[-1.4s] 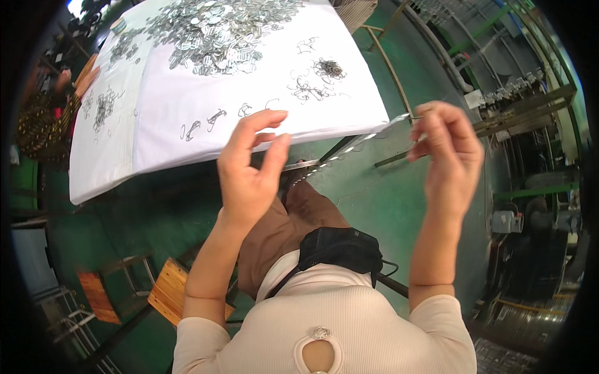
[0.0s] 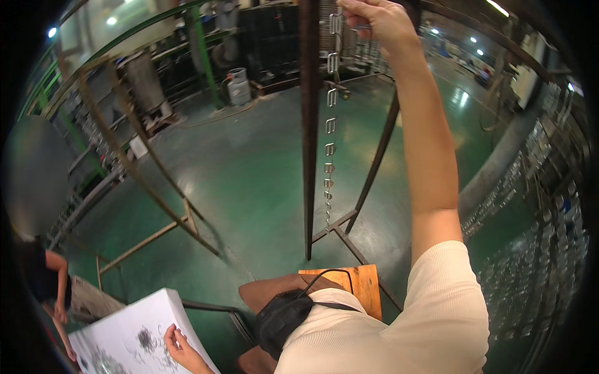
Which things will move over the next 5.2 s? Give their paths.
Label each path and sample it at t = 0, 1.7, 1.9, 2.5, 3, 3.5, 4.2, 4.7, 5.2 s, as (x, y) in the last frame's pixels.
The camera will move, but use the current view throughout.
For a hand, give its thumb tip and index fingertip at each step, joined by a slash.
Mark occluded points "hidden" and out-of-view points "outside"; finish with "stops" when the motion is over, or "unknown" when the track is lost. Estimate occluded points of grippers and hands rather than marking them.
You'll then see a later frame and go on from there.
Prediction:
long chain of metal buckles and hooks: (330, 131) (384, 88) (378, 89) (365, 102) (367, 102) (371, 108) (354, 124) (366, 141) (364, 148)
left hand: (174, 333)/(171, 326) (200, 319)/(199, 314) (200, 323)/(198, 318) (206, 326)/(206, 322) (208, 322)/(208, 317) (210, 327)/(210, 322) (222, 333)/(221, 329) (226, 335)/(226, 331) (227, 339)/(227, 335)
right hand: (344, 2)/(341, 7) outside outside outside (372, 8)/(366, 12) (374, 72)/(366, 65) (349, 129)/(345, 113) (357, 154)/(358, 132) (348, 171)/(344, 167)

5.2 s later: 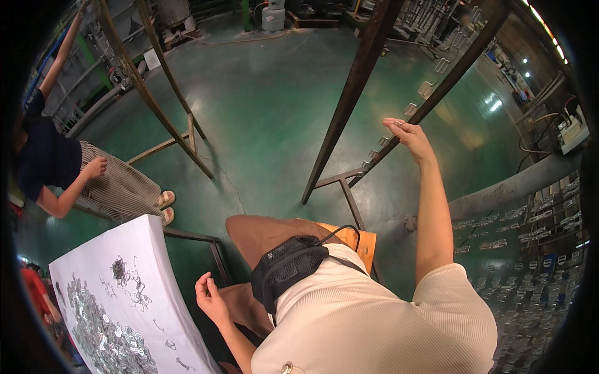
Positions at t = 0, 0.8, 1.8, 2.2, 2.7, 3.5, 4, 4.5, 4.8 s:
long chain of metal buckles and hooks: (412, 110) (410, 101) (410, 99) (427, 84) (426, 78) hidden hidden hidden hidden
short chain of metal buckles and hooks: hidden hidden (367, 164) (373, 165) (294, 142) (184, 279) (185, 307) (188, 307) (191, 310)
silver metal buckle: hidden hidden hidden hidden hidden hidden (144, 338) (174, 312) (184, 310)
left hand: (209, 279)/(209, 275) (217, 276)/(217, 271) (216, 272)/(217, 266) (215, 271)/(216, 266) (216, 274)/(214, 268) (153, 338)/(153, 339) (149, 334)/(146, 340) (173, 318)/(172, 314) (186, 315)/(182, 312)
right hand: (390, 128)/(385, 121) (369, 155)/(382, 144) (375, 157)/(377, 155) (378, 160)/(381, 161) (299, 136)/(297, 133) (180, 268)/(178, 266) (184, 300)/(181, 299) (188, 303)/(185, 300) (192, 304)/(189, 301)

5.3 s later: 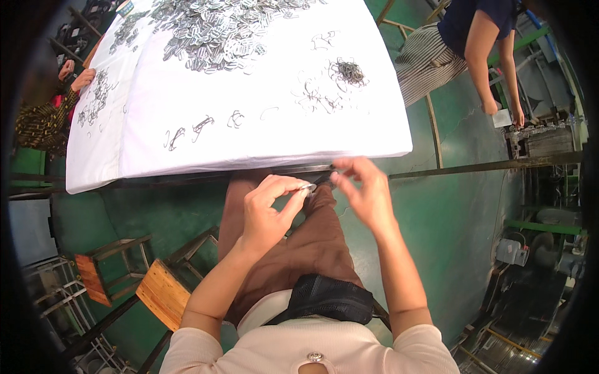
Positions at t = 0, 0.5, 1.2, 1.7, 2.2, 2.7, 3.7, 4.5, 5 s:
short chain of metal buckles and hooks: (310, 190) (302, 182) (300, 187) (303, 189) (306, 191) (324, 198) (325, 209) (327, 197) (324, 185)
silver metal buckle: (308, 187) (301, 186) (304, 193) (307, 195) (311, 196) (323, 196) (323, 203) (335, 200) hidden
thin wire hook: hidden hidden hidden hidden (325, 95) (344, 191) (338, 206) (346, 200) (330, 190)
right hand: (336, 178)/(340, 164) (332, 107)/(335, 107) (347, 104)/(338, 102) (340, 95)/(338, 93) (331, 97)/(334, 94) (348, 190)/(355, 179) (340, 211)/(335, 204) (343, 208)/(343, 201) (332, 199)/(332, 193)

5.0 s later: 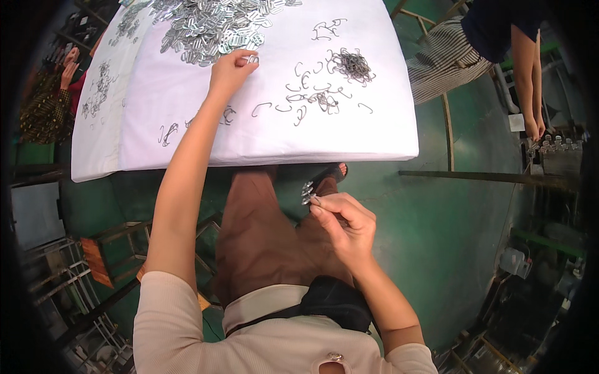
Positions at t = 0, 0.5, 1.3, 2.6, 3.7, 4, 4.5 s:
short chain of metal buckles and hooks: (309, 193) (312, 200) (279, 191) (264, 202) (297, 191) (304, 196) (291, 190)
silver metal buckle: (251, 59) (315, 183) (283, 203) (283, 216) (305, 209) stops
left hand: (259, 69)/(255, 60) (311, 190)/(316, 180) (279, 208)/(282, 197) (282, 220)/(283, 211) (301, 212)/(304, 204) stops
right hand: (317, 208)/(317, 202) (317, 204)/(318, 197) (333, 160)/(335, 150) (192, 117)/(191, 118) (342, 101)/(346, 98) (355, 96)/(358, 95) (357, 88)/(359, 92)

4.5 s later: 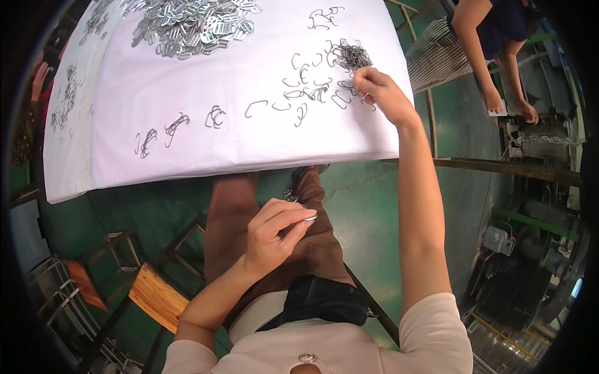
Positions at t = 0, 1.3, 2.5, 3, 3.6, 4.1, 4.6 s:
short chain of metal buckles and hooks: (294, 199) (302, 215) hidden (293, 200) (289, 202) (299, 205) (298, 204)
right hand: (355, 81)/(356, 85) (265, 106)/(269, 99) (346, 97)/(349, 92) (338, 94)/(336, 88) (332, 77)/(317, 72) (316, 59)/(322, 59) (341, 56)/(352, 47)

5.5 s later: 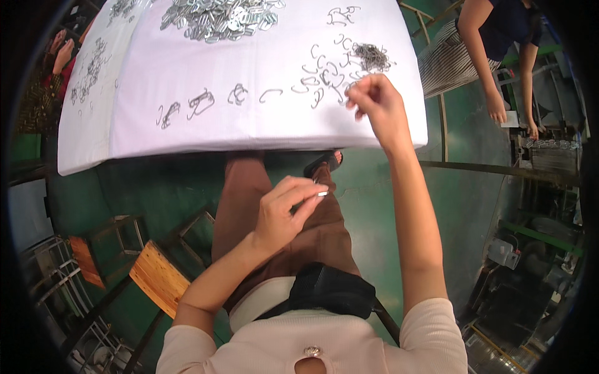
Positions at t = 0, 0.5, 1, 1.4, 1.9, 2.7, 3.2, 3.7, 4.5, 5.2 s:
short chain of metal buckles and hooks: (317, 184) (329, 206) (328, 191) (328, 186) (332, 187) (339, 189) (316, 174) (327, 191) (333, 217) (318, 200)
silver metal buckle: (322, 194) (329, 203) (340, 199) hidden hidden hidden hidden hidden hidden hidden
silver metal buckle: hidden hidden hidden (233, 30) (313, 136) (336, 186) (333, 190) (340, 201) (332, 215) (332, 210)
thin wire hook: (347, 92) (343, 204) (352, 202) (343, 194) hidden hidden hidden hidden hidden hidden
thin wire hook: hidden hidden hidden hidden hidden hidden hidden (339, 54) (348, 223) (345, 212)
left hand: (314, 197)/(321, 189) (322, 206)/(330, 194) (236, 45)/(234, 38) (236, 32)/(233, 28) (315, 140)/(314, 128) (332, 189)/(328, 182) (322, 193)/(327, 187) (332, 204)/(337, 197) (324, 219)/(327, 215) (219, 38)/(214, 37)
right hand: (350, 93)/(356, 90) (348, 206)/(363, 204) (355, 208)/(374, 213) (348, 202)/(364, 205) unknown

